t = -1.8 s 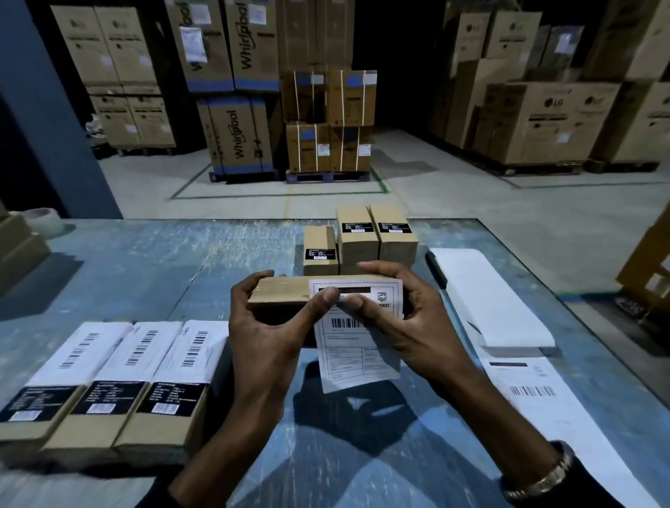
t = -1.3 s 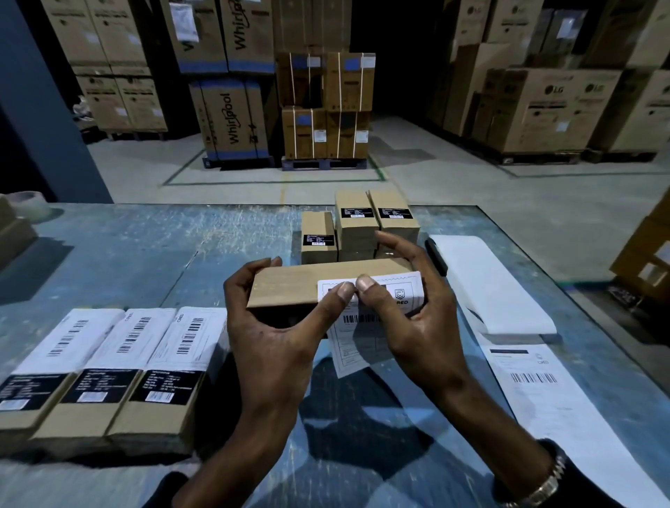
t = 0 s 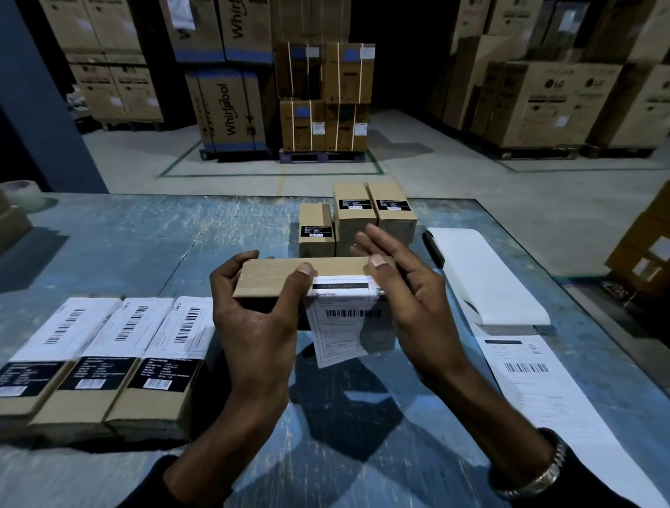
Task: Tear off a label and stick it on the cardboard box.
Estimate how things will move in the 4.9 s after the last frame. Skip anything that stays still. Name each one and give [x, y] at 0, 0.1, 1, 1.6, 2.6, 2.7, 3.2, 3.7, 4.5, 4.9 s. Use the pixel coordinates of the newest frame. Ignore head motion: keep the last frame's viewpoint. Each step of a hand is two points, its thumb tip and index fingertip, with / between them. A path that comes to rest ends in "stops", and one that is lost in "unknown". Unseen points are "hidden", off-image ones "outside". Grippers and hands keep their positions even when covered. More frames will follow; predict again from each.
small cardboard box with black sticker: [312, 290] [311, 290] [311, 293] [309, 296] [323, 284] [324, 282] [325, 280] [323, 284] [326, 288] [339, 287]
white barcode shipping label: [350, 317] [350, 318] [348, 323] [338, 325] [343, 303] [346, 302] [344, 300] [340, 301] [354, 314] [362, 309]
left hand: [309, 268]/[255, 251] [303, 267]/[254, 250] [290, 259]/[272, 256] [281, 255]/[283, 264] [323, 261]/[277, 231] [326, 259]/[275, 229] [318, 261]/[276, 235] [313, 262]/[276, 236] [316, 267]/[259, 239] [340, 297]/[302, 252]
right hand: [374, 262]/[368, 227] [377, 256]/[364, 227] [358, 275]/[349, 236] [376, 262]/[351, 241] [383, 261]/[366, 237] [386, 261]/[368, 237] [386, 269]/[366, 238] [378, 287]/[364, 243] [374, 285]/[359, 274] [379, 296]/[365, 279]

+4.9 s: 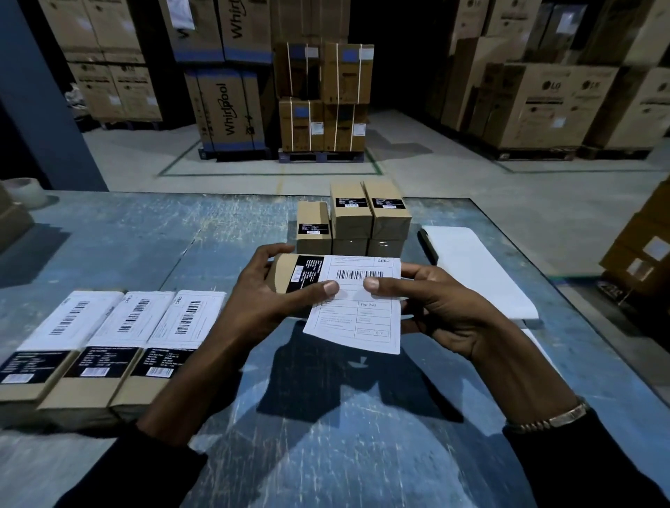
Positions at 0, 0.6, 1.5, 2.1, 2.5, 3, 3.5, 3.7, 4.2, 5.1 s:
small cardboard box with black sticker: [334, 281] [335, 284] [333, 275] [328, 283] [343, 295] [356, 319] [359, 324] stops
white barcode shipping label: [356, 302] [358, 310] [364, 277] [359, 271] [370, 274] [376, 296] [379, 307] stops
left hand: [335, 289]/[299, 247] [333, 311]/[302, 260] [334, 276]/[295, 234] [318, 271]/[313, 273] [330, 270]/[316, 256] [357, 340]/[359, 290] [345, 340]/[364, 316] [355, 328]/[362, 314] [365, 326]/[358, 294] [371, 320]/[360, 293]
right hand: [372, 288]/[359, 273] [370, 313]/[358, 278] [372, 282]/[363, 266] [372, 333]/[386, 218] [376, 314]/[369, 252] [382, 330]/[370, 296] [386, 284]/[372, 281] [380, 303]/[371, 296] [384, 324]/[372, 299] [383, 329]/[369, 300]

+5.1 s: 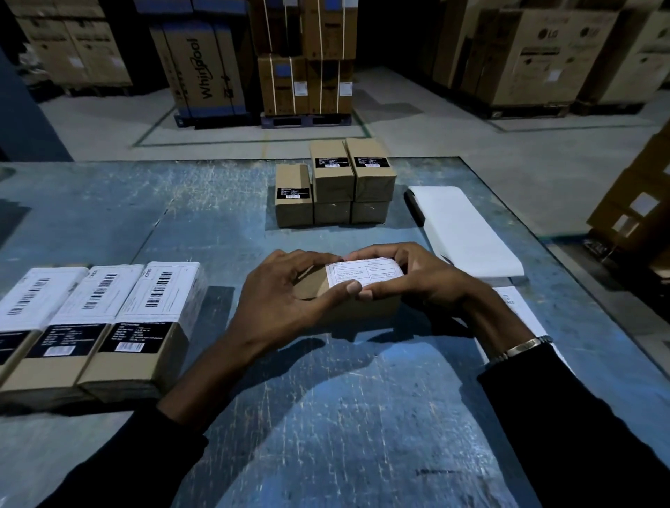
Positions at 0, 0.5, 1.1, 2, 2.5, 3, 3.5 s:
small cardboard box with black sticker: [340, 291] [341, 292] [333, 259] [331, 285] stops
white barcode shipping label: [363, 273] [363, 274] [334, 235] [330, 289] stops
left hand: [351, 284]/[341, 257] [356, 293]/[339, 262] [356, 271]/[312, 243] [319, 244]/[315, 220] [295, 249]/[311, 224] [320, 238]/[307, 236] [302, 233]/[304, 226]
right hand: [366, 293]/[351, 264] [402, 285]/[371, 249] [335, 236]/[348, 187] [339, 233]/[319, 202] [325, 248]/[316, 217] [317, 252]/[315, 200] [323, 260]/[305, 219]

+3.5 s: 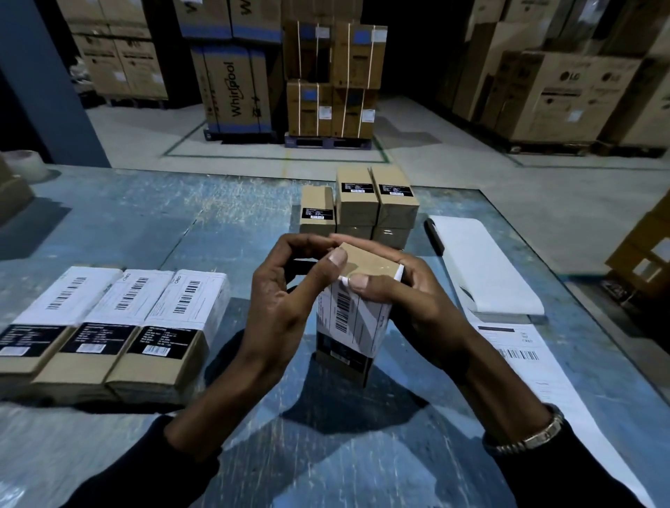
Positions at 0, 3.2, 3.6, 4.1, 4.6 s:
small cardboard box with black sticker: [356, 312] [349, 327] [362, 316] [365, 296] [359, 299]
white barcode shipping label: [352, 313] [345, 329] [367, 295] [371, 268] [365, 268]
left hand: [334, 256]/[334, 248] [317, 240]/[352, 257] [317, 249]/[339, 262] [391, 323]/[360, 253] [346, 282]/[346, 249]
right hand: [351, 284]/[335, 242] [379, 252]/[353, 216] [390, 244]/[381, 243] [403, 227]/[376, 237] [363, 300]/[376, 234]

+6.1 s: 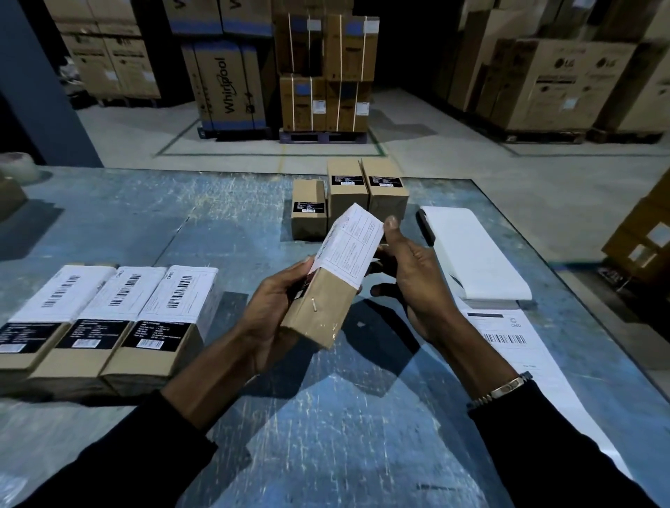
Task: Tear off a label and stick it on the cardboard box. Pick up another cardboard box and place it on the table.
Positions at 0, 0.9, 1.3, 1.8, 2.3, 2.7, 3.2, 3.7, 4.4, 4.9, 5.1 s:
small cardboard box with black sticker: [333, 277] [341, 298] [338, 297] [210, 299] [30, 297] [34, 297] [36, 299] [56, 287] stops
white barcode shipping label: [348, 245] [357, 269] [349, 270] [237, 256] [75, 254] [78, 254] [80, 256] [75, 258] stops
left hand: [312, 263]/[333, 259] [323, 270]/[338, 251] [378, 325]/[327, 251] [241, 318]/[198, 240] [78, 302]/[31, 254] [71, 303]/[29, 256] [71, 304]/[23, 255] [278, 291]/[261, 257] [335, 302]/[319, 284] [338, 300]/[326, 285] [329, 291]/[323, 278]
right hand: [390, 220]/[360, 238] [385, 227]/[354, 257] [361, 247]/[351, 262] [304, 293]/[300, 288] [291, 322]/[286, 323] [290, 321]/[286, 326] [292, 322]/[287, 327] [320, 293]/[316, 296] [340, 182]/[372, 178] [314, 193]/[350, 192] [332, 200]/[359, 176]

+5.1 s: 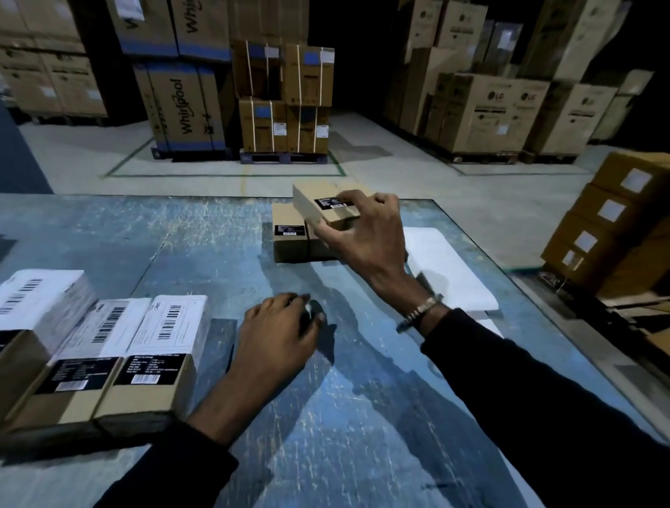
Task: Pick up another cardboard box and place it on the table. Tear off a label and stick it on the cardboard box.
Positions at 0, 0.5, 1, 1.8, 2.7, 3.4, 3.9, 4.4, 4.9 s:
small cardboard box with black sticker: [327, 207] [351, 360] [351, 358] [355, 380] [356, 388] stops
white barcode shipping label: [486, 360] [486, 360] [486, 360] [486, 360] [486, 360] [486, 360] [527, 455] [508, 447] [502, 440]
left hand: [320, 310]/[311, 298] [362, 342]/[340, 293] [362, 410]/[340, 338] [422, 443]/[416, 398] outside outside outside outside outside
right hand: [318, 224]/[341, 201] [339, 433]/[383, 344] [380, 335]/[382, 323] [459, 378]/[468, 328] outside/[524, 465] outside outside [560, 450]/[562, 459] [559, 452]/[562, 463]

